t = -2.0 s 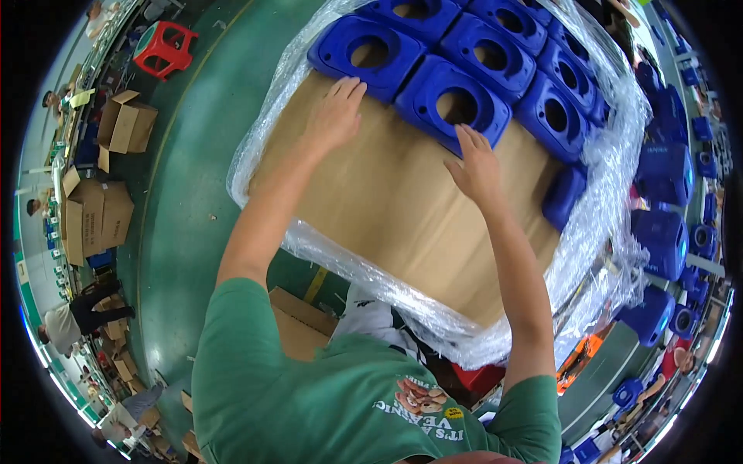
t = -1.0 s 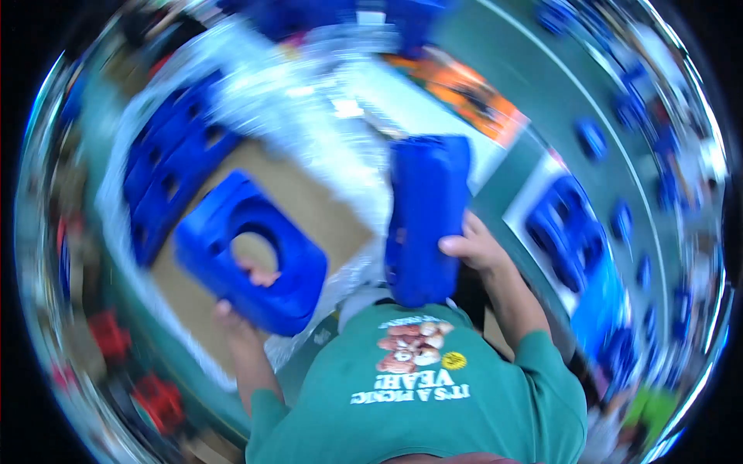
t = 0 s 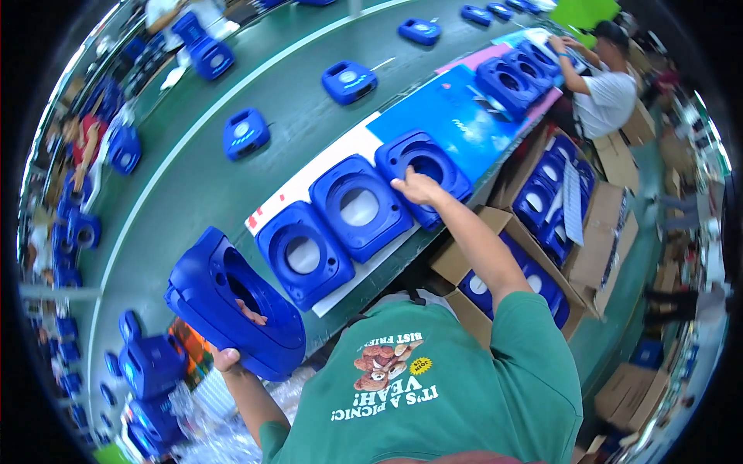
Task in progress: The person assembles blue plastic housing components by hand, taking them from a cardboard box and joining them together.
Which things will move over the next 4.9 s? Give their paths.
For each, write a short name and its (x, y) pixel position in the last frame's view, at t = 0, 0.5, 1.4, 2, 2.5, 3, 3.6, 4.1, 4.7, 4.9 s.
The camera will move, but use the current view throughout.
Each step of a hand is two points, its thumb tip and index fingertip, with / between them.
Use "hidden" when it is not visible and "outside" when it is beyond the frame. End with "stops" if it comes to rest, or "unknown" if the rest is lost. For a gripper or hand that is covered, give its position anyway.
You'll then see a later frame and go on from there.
blue plastic speaker housing: (236, 305) (342, 196) (476, 191) (431, 190) (431, 196) (427, 186) (405, 182) (410, 196) (455, 152) (444, 159)
left hand: (235, 349)/(234, 294) (322, 250)/(336, 224) (443, 196)/(433, 155) (405, 214)/(386, 155) (392, 148)/(378, 114) (371, 149)/(371, 128) (338, 154)/(370, 146) (352, 150)/(390, 154) (381, 162)/(358, 119) (416, 194)/(403, 143)
right hand: (393, 180)/(412, 166) (396, 175)/(388, 151) (508, 228)/(504, 191) (461, 170)/(485, 118) (480, 193)/(451, 175) (471, 199)/(478, 151) (471, 171)/(460, 122) (438, 185)/(461, 149) (461, 174)/(476, 149) (460, 177)/(441, 169)

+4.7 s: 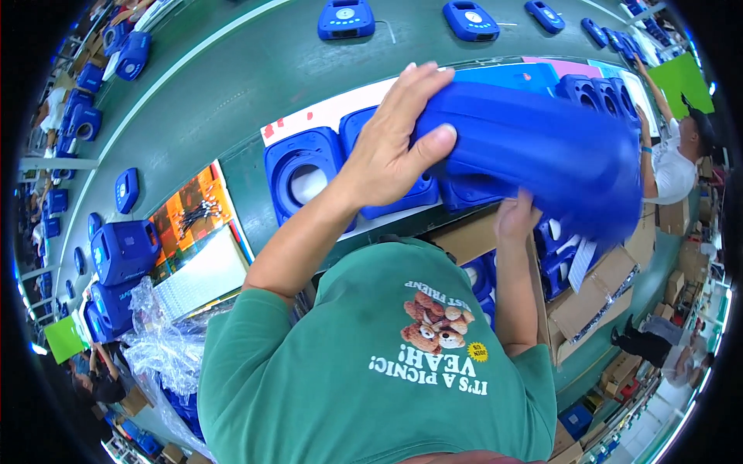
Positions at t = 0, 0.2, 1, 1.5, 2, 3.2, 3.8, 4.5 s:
blue plastic speaker housing: (528, 157) (510, 156) (473, 183) (471, 169) (480, 170) (540, 113) (561, 102) (568, 101)
blue plastic speaker housing: (478, 183) (478, 183) (478, 183) (478, 183) (478, 183) (478, 183) (478, 183) (463, 155)
left hand: (446, 129)/(436, 67) (472, 185)/(478, 118) (455, 187)/(444, 114) (422, 146)/(445, 134) (432, 139)/(455, 162) (453, 204)/(461, 174) (439, 212)/(452, 186) (439, 195)/(444, 171)
right hand: (512, 174)/(537, 156) (507, 174)/(490, 155) (487, 182)/(547, 141) (550, 199)/(553, 148) (515, 183)/(551, 127) (559, 127)/(556, 122) (536, 130)/(547, 111) (458, 152)/(473, 138)

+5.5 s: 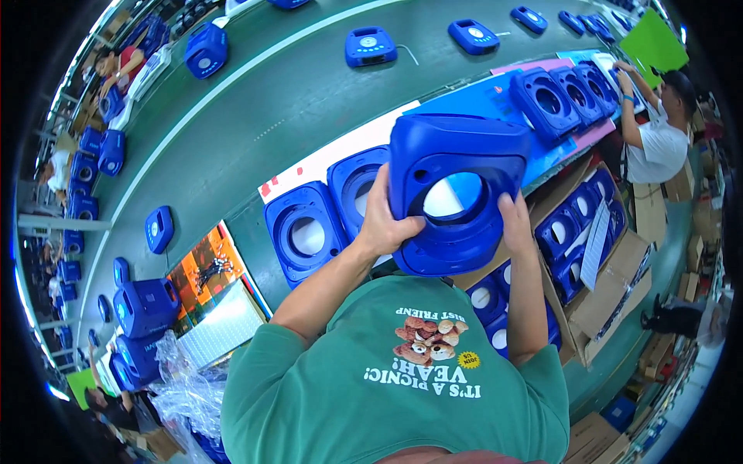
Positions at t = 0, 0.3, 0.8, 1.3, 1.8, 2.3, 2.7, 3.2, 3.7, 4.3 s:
blue plastic speaker housing: (455, 194) (449, 217) (449, 210) (428, 202) (422, 217) (426, 233) (422, 225) (437, 217) (433, 217) (440, 212)
left hand: (423, 220)/(411, 159) (424, 190)/(395, 115) (410, 174)/(394, 132) (402, 205)/(385, 158) (385, 206)/(416, 195) (392, 210)/(426, 206) (384, 186)/(421, 195) (410, 244)/(393, 158) (400, 217)/(399, 161) (382, 152)/(399, 151)
right hand: (499, 190)/(504, 158) (506, 200)/(470, 188) (501, 193)/(460, 187) (490, 208)/(475, 179) (455, 256)/(498, 177) (494, 166)/(487, 140) (495, 196)/(495, 148) (466, 203)/(483, 164) (497, 195)/(480, 169) (499, 213)/(478, 191)

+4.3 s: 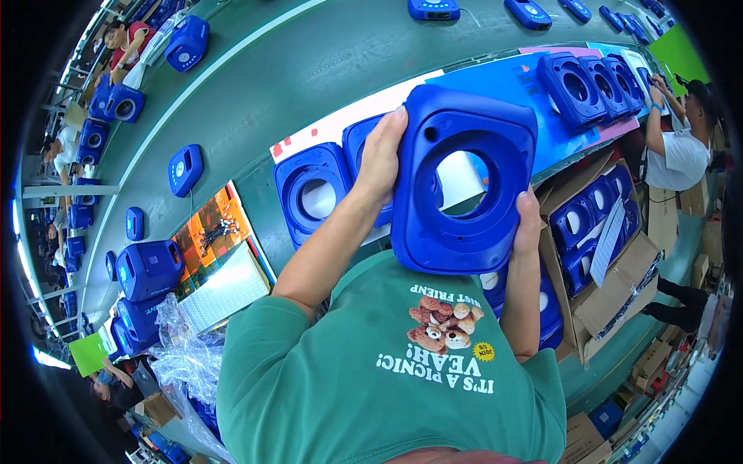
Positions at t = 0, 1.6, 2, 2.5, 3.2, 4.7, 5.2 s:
blue plastic speaker housing: (463, 182) (524, 128) (529, 104) (540, 99) stops
blue plastic speaker housing: (363, 157) (363, 157) (363, 157) (363, 157) (453, 170) (449, 160) (423, 117)
left hand: (407, 112)/(424, 114) (489, 150)/(466, 109) (407, 200)/(403, 170) (391, 204)/(388, 178) (406, 194)/(383, 148) (398, 144)/(418, 149) (401, 139)/(392, 101)
right hand: (523, 192)/(502, 167) (547, 123)/(543, 113) (538, 98)/(554, 86) (499, 123)/(500, 103) (471, 169)/(491, 134) (521, 177)/(524, 140) (440, 159)/(490, 102)

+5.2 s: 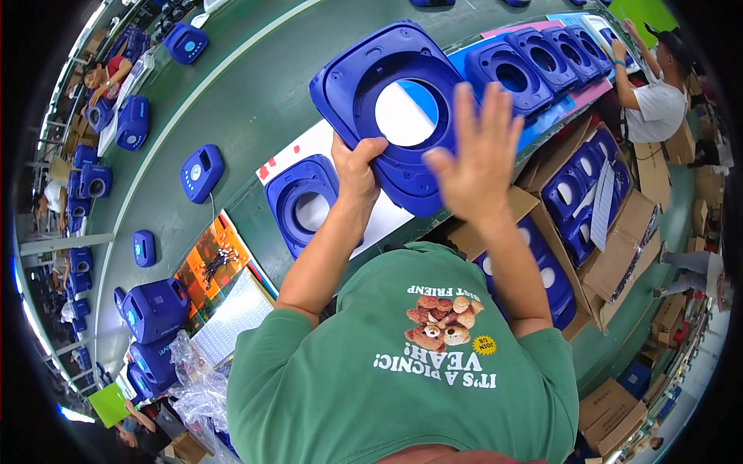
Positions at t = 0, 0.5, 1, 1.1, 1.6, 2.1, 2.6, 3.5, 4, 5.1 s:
blue plastic speaker housing: (401, 114) (423, 162) (430, 170) (424, 177) (410, 174) (418, 184) (432, 170) (495, 142) (499, 174) (464, 154)
left hand: (382, 140)/(368, 105) (374, 124)/(410, 128) (428, 192)/(381, 119) (426, 182)/(384, 117) (422, 199)/(415, 107) (425, 216)/(447, 147) (418, 193)/(426, 150) (426, 148)/(412, 113) (441, 190)/(439, 130) (369, 111)/(413, 128)
right hand: (423, 152)/(462, 89) (477, 142)/(493, 101) (449, 143)/(479, 98) (417, 170)/(459, 94) (464, 182)/(477, 94) (457, 216)/(468, 124) (443, 215)/(470, 144) (493, 172)/(502, 128) (429, 118)/(462, 68) (496, 195)/(494, 148)

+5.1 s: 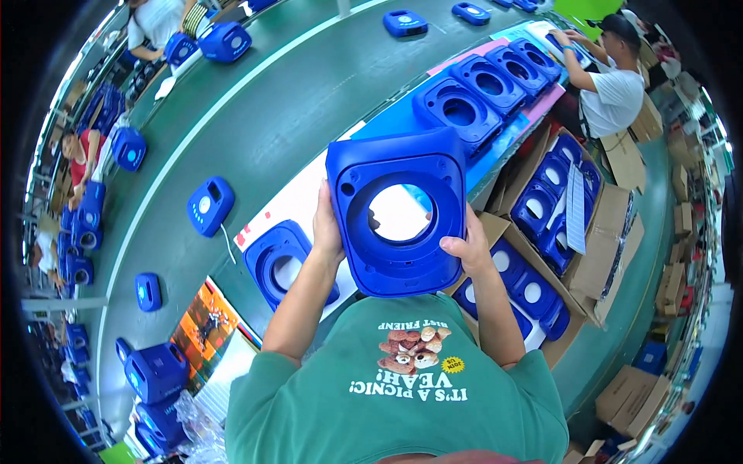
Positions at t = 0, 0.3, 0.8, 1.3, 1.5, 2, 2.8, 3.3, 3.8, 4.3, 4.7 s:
blue plastic speaker housing: (398, 213) (392, 217) (400, 184) (426, 142) (439, 136) (446, 128) stops
blue plastic speaker housing: (287, 269) (287, 269) (287, 269) (287, 269) (287, 269) (287, 269) (294, 273) (316, 245) (359, 239) (376, 215) (375, 237)
left hand: (320, 179)/(362, 187) (326, 188)/(356, 194) (373, 193)/(379, 199) (406, 152)/(408, 164) (418, 145)/(417, 160) (422, 140)/(419, 160) (226, 310)/(228, 303) (319, 257)/(300, 227) (342, 252)/(341, 202) (341, 231)/(331, 196) (353, 254)/(335, 196)
right hand: (444, 240)/(441, 191) (438, 235)/(431, 198) (445, 191)/(449, 180) (455, 250)/(456, 247) (451, 255)/(453, 253) (437, 251)/(440, 247) (311, 261)/(324, 236) (359, 233)/(371, 187) (366, 255)/(356, 196) (395, 207)/(420, 174) (373, 167)/(401, 129)

